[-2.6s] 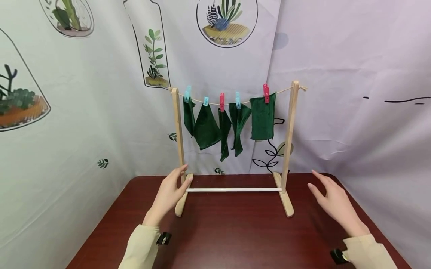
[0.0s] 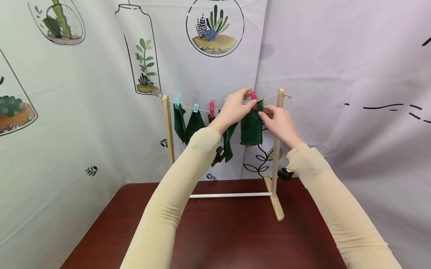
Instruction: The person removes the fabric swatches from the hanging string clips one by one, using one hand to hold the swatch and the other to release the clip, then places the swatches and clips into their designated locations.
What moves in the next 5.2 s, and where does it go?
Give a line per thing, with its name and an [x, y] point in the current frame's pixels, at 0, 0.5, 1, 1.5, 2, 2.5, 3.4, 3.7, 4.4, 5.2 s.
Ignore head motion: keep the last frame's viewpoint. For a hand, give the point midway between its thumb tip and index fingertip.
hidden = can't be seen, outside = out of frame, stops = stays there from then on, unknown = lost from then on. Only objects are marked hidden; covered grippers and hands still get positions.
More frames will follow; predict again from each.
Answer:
green fabric swatch: [252, 126] [252, 125] [252, 127] [252, 124] [255, 122] [270, 120] [303, 135] [307, 146] [308, 184] [301, 209]
red clothespin: [255, 100] [255, 100] [256, 103] [253, 95] [249, 87] [225, 79] [142, 107] [137, 125] [147, 174] [153, 200]
left hand: [252, 93] [255, 93] [255, 97] [252, 88] [247, 80] [224, 70] [136, 97] [131, 116] [143, 168] [147, 197]
right hand: [259, 108] [258, 106] [258, 107] [258, 107] [260, 103] [275, 99] [309, 115] [314, 129] [308, 166] [301, 193]

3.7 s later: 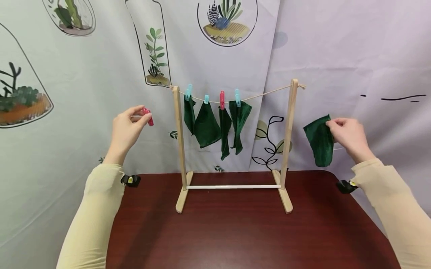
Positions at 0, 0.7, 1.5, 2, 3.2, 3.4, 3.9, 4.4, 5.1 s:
green fabric swatch: [321, 140] [319, 178] [312, 203] [312, 206] [301, 205] stops
red clothespin: [148, 117] [157, 166] [163, 191] [163, 196] [171, 196] stops
left hand: [142, 108] [153, 160] [158, 188] [159, 194] [165, 197] [165, 197] [164, 197] [162, 187] [171, 163]
right hand: [328, 122] [320, 160] [311, 187] [312, 194] [299, 195] [299, 195] [300, 195] [303, 180] [298, 155]

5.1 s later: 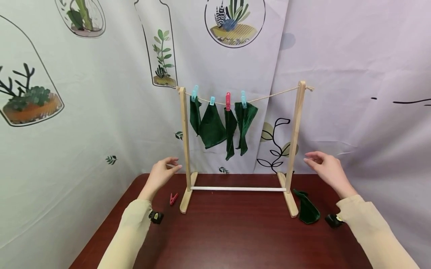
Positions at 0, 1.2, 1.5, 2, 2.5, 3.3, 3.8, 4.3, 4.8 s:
green fabric swatch: [244, 123] [244, 123] [244, 123] [244, 123] [244, 123] [247, 126] [250, 131] [251, 131] [258, 136]
left hand: [176, 163] [226, 122] [233, 107] [240, 94] [244, 94] [243, 96] [243, 97] [242, 89] [237, 90]
right hand: [305, 158] [269, 121] [265, 114] [257, 110] [254, 108] [254, 107] [255, 105] [256, 107] [263, 110]

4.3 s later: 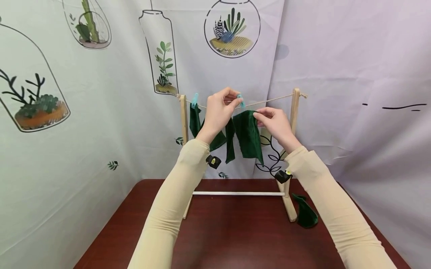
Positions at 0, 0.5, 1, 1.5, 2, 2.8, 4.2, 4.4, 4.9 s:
green fabric swatch: [249, 136] [256, 140] [278, 143] [308, 144] [331, 155] [343, 182] [334, 207] [333, 209] [332, 212]
light blue clothespin: [241, 101] [236, 102] [213, 105] [180, 107] [154, 126] [151, 164] [154, 196] [156, 197] [158, 199]
left hand: [239, 96] [234, 97] [211, 102] [176, 102] [150, 120] [146, 163] [150, 194] [151, 196] [153, 197]
right hand: [253, 112] [260, 116] [283, 118] [318, 119] [343, 130] [353, 163] [341, 185] [339, 186] [333, 192]

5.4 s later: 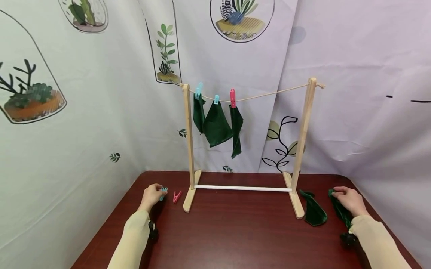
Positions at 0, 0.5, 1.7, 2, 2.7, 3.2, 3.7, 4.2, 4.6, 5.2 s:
left hand: [159, 192] [162, 191] [163, 194] [164, 194] [155, 193] [154, 188] [174, 173] [200, 143] [216, 120] [227, 95]
right hand: [336, 192] [335, 195] [335, 195] [335, 195] [349, 194] [346, 188] [326, 171] [294, 146] [271, 126] [247, 121]

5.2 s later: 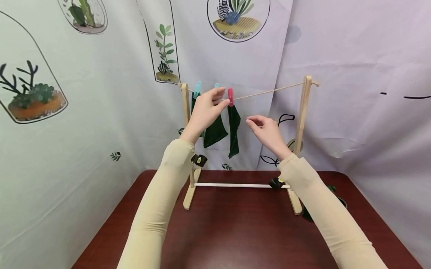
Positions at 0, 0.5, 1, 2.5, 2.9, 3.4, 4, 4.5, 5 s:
green fabric swatch: [234, 129] [234, 129] [236, 128] [240, 134] [246, 138] [273, 141] [325, 153] [334, 180] [334, 214]
red clothespin: [230, 96] [230, 96] [230, 96] [230, 91] [223, 89] [191, 98] [155, 121] [149, 145] [152, 165]
left hand: [225, 94] [230, 87] [230, 88] [230, 86] [221, 82] [187, 95] [150, 116] [144, 142] [147, 164]
right hand: [245, 120] [234, 119] [237, 116] [237, 116] [245, 117] [274, 119] [330, 132] [341, 161] [336, 195]

